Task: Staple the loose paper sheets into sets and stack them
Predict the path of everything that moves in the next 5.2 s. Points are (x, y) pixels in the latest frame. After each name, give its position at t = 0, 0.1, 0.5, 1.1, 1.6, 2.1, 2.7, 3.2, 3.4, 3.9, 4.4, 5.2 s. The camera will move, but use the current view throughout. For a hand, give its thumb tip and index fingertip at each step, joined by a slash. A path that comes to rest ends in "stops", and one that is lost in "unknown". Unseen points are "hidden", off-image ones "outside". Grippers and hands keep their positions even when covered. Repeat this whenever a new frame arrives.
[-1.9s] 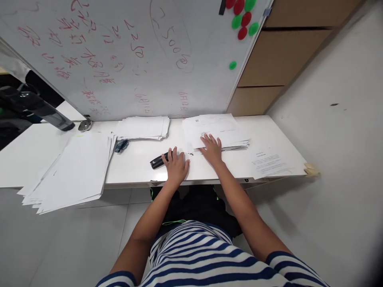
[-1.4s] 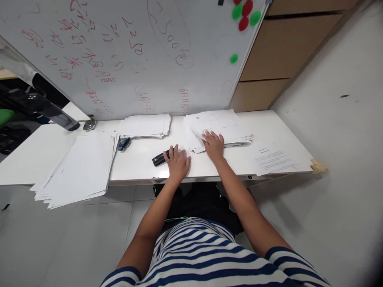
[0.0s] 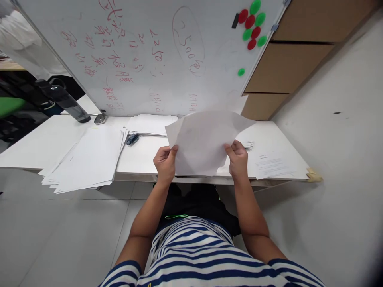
set of white paper sheets: (205, 143) (203, 138) (184, 145) (190, 142) (191, 134) (192, 141) (206, 150) (221, 165) (213, 171) (205, 165) stops
left hand: (176, 146)/(174, 150) (174, 145)/(172, 149) (148, 153)/(149, 159) (168, 152)/(159, 152) (177, 149)/(175, 152) (180, 153)/(179, 155) (195, 159)/(192, 153) (174, 155)/(171, 150) (175, 156)/(173, 151) (177, 156)/(174, 149) (183, 141)/(180, 137) (188, 145)/(182, 140)
right hand: (226, 144)/(228, 140) (226, 142)/(229, 135) (208, 149)/(238, 126) (207, 149)/(212, 140) (203, 149)/(201, 147) (202, 155)/(200, 156) (209, 174)/(210, 169) (242, 176)/(242, 173) (237, 176)/(235, 175) (227, 158)/(223, 155) (227, 158)/(229, 165) (224, 159)/(227, 166)

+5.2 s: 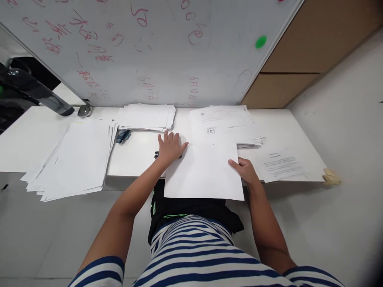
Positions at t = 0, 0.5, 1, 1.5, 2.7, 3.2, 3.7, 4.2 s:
set of white paper sheets: (205, 170) (204, 169) (246, 130) (216, 146) (63, 167) (81, 158) hidden hidden
thick fanned pile of stapled papers: (74, 159) (74, 159) (74, 159) (74, 159) (74, 159) (74, 159) (69, 161) (66, 160)
left hand: (187, 143)/(180, 136) (167, 147)/(166, 142) (168, 159)/(165, 151) (168, 158)/(164, 150) (46, 162)/(35, 173) (76, 155)/(65, 152) (108, 159)/(102, 151) (105, 154)/(106, 149)
right hand: (229, 161)/(231, 168) (228, 157)/(227, 159) (283, 156)/(280, 152) (248, 169)/(248, 162) (213, 164)/(210, 160) stops

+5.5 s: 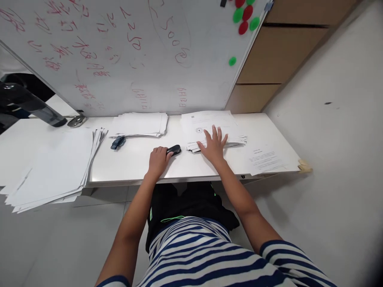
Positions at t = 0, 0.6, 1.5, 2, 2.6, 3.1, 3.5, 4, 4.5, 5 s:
black stapler: (169, 151) (170, 151) (171, 151) (159, 151) (160, 151) (160, 152) (159, 155) stops
set of printed, stamped sheets: (211, 128) (212, 127) (211, 128) (203, 151) (206, 147) (206, 148) (199, 169) (196, 184) (195, 160) (194, 150)
left hand: (171, 153)/(168, 152) (172, 152)/(169, 149) (172, 152)/(169, 148) (164, 149)/(161, 146) (164, 149)/(160, 146) (165, 150)/(162, 144) (163, 178)/(161, 175) (174, 186)/(174, 183) (165, 164)/(164, 161) (168, 164)/(167, 161)
right hand: (199, 143)/(203, 132) (199, 142)/(199, 135) (204, 139)/(200, 139) (194, 165)/(190, 166) (196, 164)/(193, 163) (197, 166)/(192, 164) (194, 196)/(186, 194) (228, 179)/(236, 175) (220, 167)/(222, 168) (218, 169)/(218, 164)

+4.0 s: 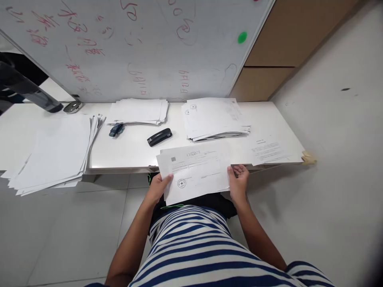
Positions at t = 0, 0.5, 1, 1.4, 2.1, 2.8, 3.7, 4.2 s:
black stapler: (160, 137) (160, 137) (160, 137) (157, 140) (164, 143) (165, 143) stops
set of printed, stamped sheets: (195, 173) (195, 149) (194, 139) (219, 156) (206, 158) (199, 159) (214, 156) (267, 122)
left hand: (173, 175)/(174, 172) (164, 152)/(163, 150) (167, 153)/(166, 149) (162, 143)/(156, 133) (165, 145)/(164, 138) (176, 127)/(171, 127) (173, 123)/(169, 121) (168, 144)/(166, 134)
right hand: (228, 168)/(236, 164) (221, 156)/(223, 157) (219, 158)/(218, 154) (238, 165)/(239, 161) (228, 162)/(227, 159) (223, 157)/(221, 158) (240, 155)/(240, 156) (251, 158)/(259, 144)

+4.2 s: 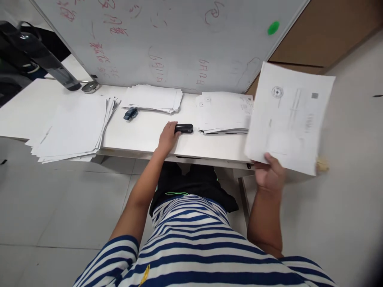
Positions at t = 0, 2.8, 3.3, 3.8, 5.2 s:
black stapler: (180, 128) (187, 122) stops
thick fanned pile of stapled papers: (72, 128) hidden (117, 144) (120, 138) (116, 139)
right hand: (265, 153)/(274, 141) (190, 141)/(188, 136) (190, 142)/(188, 137) (191, 142)/(187, 137) (219, 124)/(221, 113)

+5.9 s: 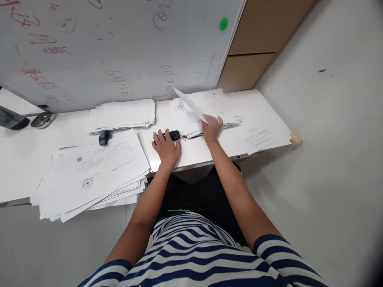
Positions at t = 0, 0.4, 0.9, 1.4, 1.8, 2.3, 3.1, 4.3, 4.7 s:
black stapler: (169, 136) (169, 136) (169, 136) (169, 136) (169, 136) (169, 136) (169, 137) (175, 157) (171, 155)
set of white paper sheets: (197, 107) (205, 98) (213, 127) (211, 127) (201, 124) (194, 127) (227, 150) (210, 171) (206, 170)
left hand: (178, 141)/(167, 130) (178, 139)/(165, 129) (177, 131)/(171, 131) (183, 139)/(166, 128) (182, 140)/(177, 136) (182, 143)/(177, 140) (172, 140)/(167, 133) (186, 138)/(183, 134) (190, 142)/(184, 136)
right hand: (204, 119)/(201, 116) (218, 118)/(219, 114) (264, 133)/(251, 108) (235, 131)/(236, 123) (216, 136)/(218, 128) (218, 146)/(234, 136) (254, 165)/(252, 163) (241, 175)/(237, 171) (235, 175)/(232, 174)

